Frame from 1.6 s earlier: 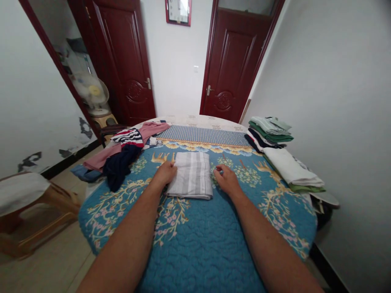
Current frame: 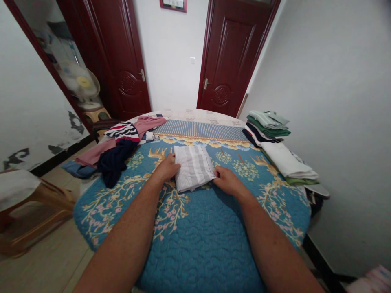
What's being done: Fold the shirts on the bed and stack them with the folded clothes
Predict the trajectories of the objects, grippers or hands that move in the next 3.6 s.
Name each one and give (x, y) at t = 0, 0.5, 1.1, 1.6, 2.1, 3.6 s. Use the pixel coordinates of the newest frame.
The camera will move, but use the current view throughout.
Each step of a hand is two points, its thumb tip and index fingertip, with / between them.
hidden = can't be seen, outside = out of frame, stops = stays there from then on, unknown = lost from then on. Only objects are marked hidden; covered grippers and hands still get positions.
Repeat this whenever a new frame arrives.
left hand: (178, 165)/(176, 156) (178, 158)/(179, 147) (191, 167)/(185, 157) (191, 168)/(185, 157) (192, 169)/(185, 158) (182, 148)/(180, 145)
right hand: (215, 180)/(216, 179) (227, 181)/(222, 181) (199, 174)/(201, 162) (192, 154)/(199, 151) (196, 148)/(201, 148) (201, 175)/(209, 162)

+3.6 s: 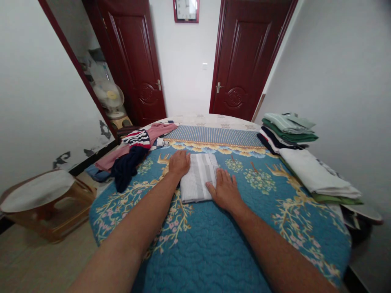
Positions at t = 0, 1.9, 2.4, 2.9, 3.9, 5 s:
grey and white striped shirt: (199, 177) (204, 171) (204, 181) (201, 170) (217, 186) (205, 180)
left hand: (189, 154)/(188, 151) (183, 159)/(192, 152) (189, 175)/(193, 166) unknown
right hand: (208, 183)/(217, 170) (230, 165)/(226, 158) (228, 178)/(229, 181) (224, 175)/(225, 186) unknown

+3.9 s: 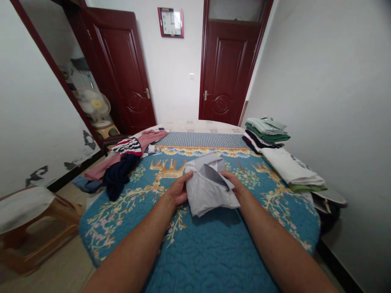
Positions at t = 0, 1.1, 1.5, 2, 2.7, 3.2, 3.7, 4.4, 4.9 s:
grey and white striped shirt: (209, 186) (198, 181) (197, 182) (197, 182) (198, 182) (200, 182) stops
left hand: (194, 173)/(200, 171) (195, 176)/(194, 169) (184, 173)/(180, 166) (194, 175)/(200, 174) (196, 177)/(198, 177) (200, 176)/(198, 177) (192, 179)/(197, 180) (203, 188)/(198, 181) (195, 182)/(195, 177)

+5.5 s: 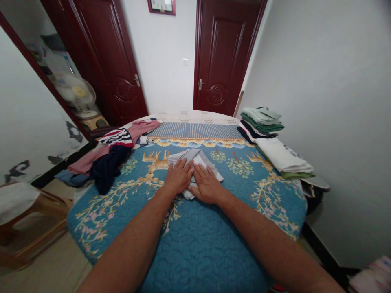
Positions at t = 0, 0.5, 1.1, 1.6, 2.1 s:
left hand: (192, 170)/(193, 161) (186, 169)/(178, 157) (179, 162)/(179, 161) (182, 161)/(185, 155) (181, 160)/(181, 153)
right hand: (188, 188)/(191, 169) (212, 166)/(214, 162) (212, 165)/(212, 167) (219, 157)/(211, 157) (208, 160)/(204, 155)

